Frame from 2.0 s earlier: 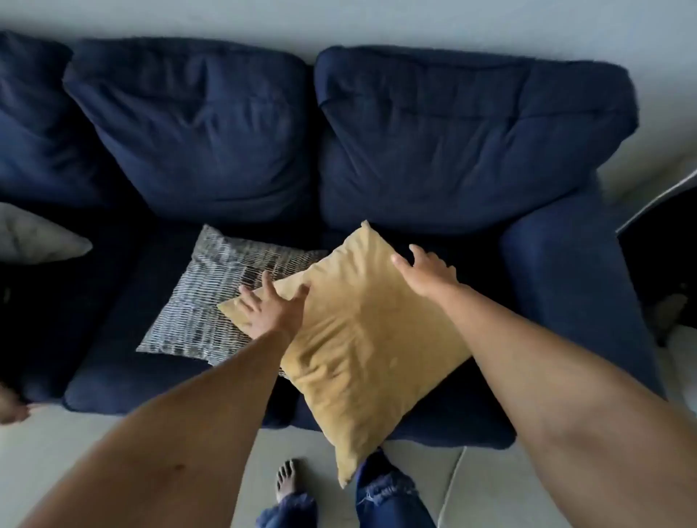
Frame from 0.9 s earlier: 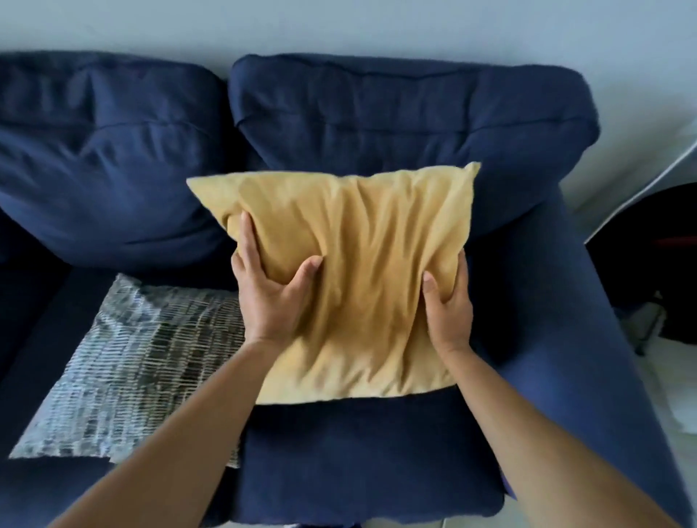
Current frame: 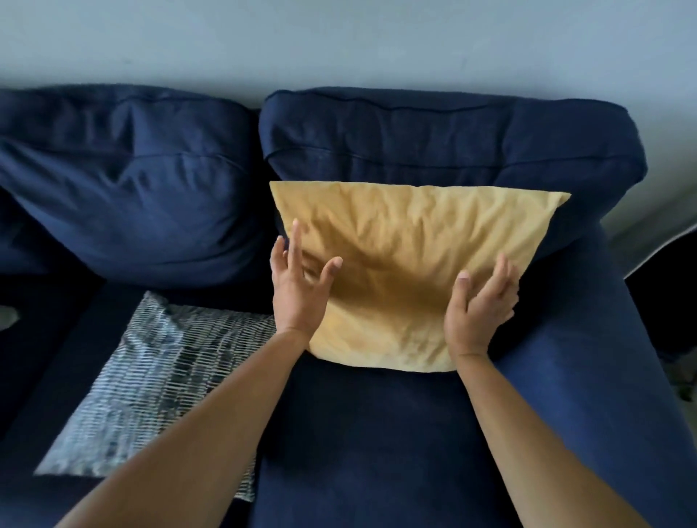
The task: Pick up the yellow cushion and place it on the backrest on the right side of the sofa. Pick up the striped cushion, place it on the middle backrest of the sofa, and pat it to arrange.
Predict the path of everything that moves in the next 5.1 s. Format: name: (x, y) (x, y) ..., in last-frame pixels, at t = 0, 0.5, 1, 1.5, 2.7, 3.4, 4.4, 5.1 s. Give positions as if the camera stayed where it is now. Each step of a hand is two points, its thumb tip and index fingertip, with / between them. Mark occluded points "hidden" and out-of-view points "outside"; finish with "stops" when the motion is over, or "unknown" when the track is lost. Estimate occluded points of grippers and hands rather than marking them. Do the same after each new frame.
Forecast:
black and white striped cushion: (163, 386) (163, 386) (170, 394) (103, 312) (93, 244) (95, 248) (138, 250) (143, 249)
left hand: (339, 258)/(295, 220) (151, 319)/(149, 304) (142, 341)/(123, 327) (64, 307)/(39, 282) (32, 199)/(4, 175) (22, 204)/outside (94, 223)/(82, 199) (130, 252)/(118, 223)
right hand: (466, 273)/(500, 257) (248, 307)/(254, 296) (235, 347)/(276, 342) (170, 298)/(206, 275) (177, 212)/(201, 190) (176, 216)/(205, 196) (174, 224)/(187, 196) (134, 255)/(124, 226)

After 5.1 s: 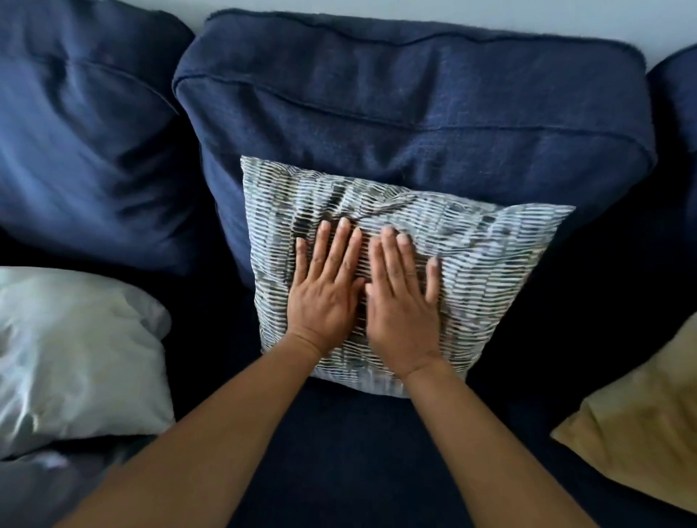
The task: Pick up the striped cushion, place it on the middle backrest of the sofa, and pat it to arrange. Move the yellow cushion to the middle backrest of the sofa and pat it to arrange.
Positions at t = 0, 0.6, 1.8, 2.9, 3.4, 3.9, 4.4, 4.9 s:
yellow cushion: (651, 430) (651, 430) (651, 430) outside outside outside outside outside
black and white striped cushion: (376, 272) (383, 279) (376, 290) stops
left hand: (360, 275)/(352, 229) (370, 232)/(359, 187) (453, 234)/(439, 177) outside outside outside outside outside
right hand: (372, 282)/(381, 236) (407, 227)/(424, 180) (672, 284)/(672, 253) outside outside outside outside outside

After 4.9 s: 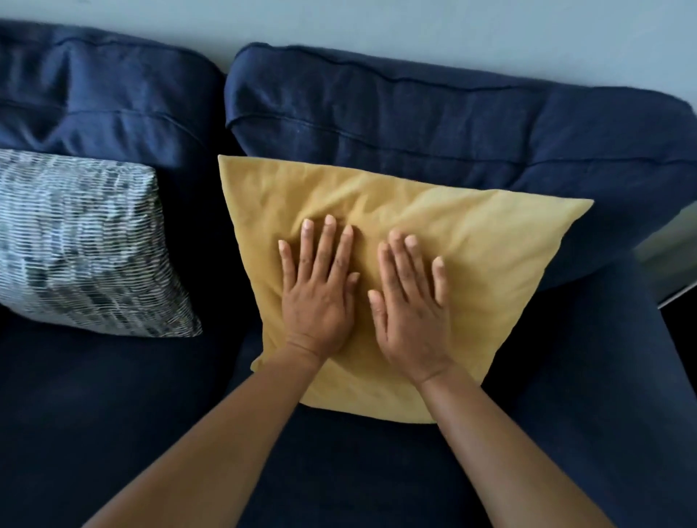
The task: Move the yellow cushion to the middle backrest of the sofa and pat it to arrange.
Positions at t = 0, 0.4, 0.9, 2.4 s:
yellow cushion: (381, 285) (385, 289) (387, 297) (396, 305)
left hand: (350, 269)/(341, 228) (312, 240)/(277, 197) (322, 190)/(305, 151) (325, 266)/(300, 217)
right hand: (377, 286)/(390, 240) (452, 269)/(494, 232) (449, 216)/(476, 178) (490, 295)/(518, 262)

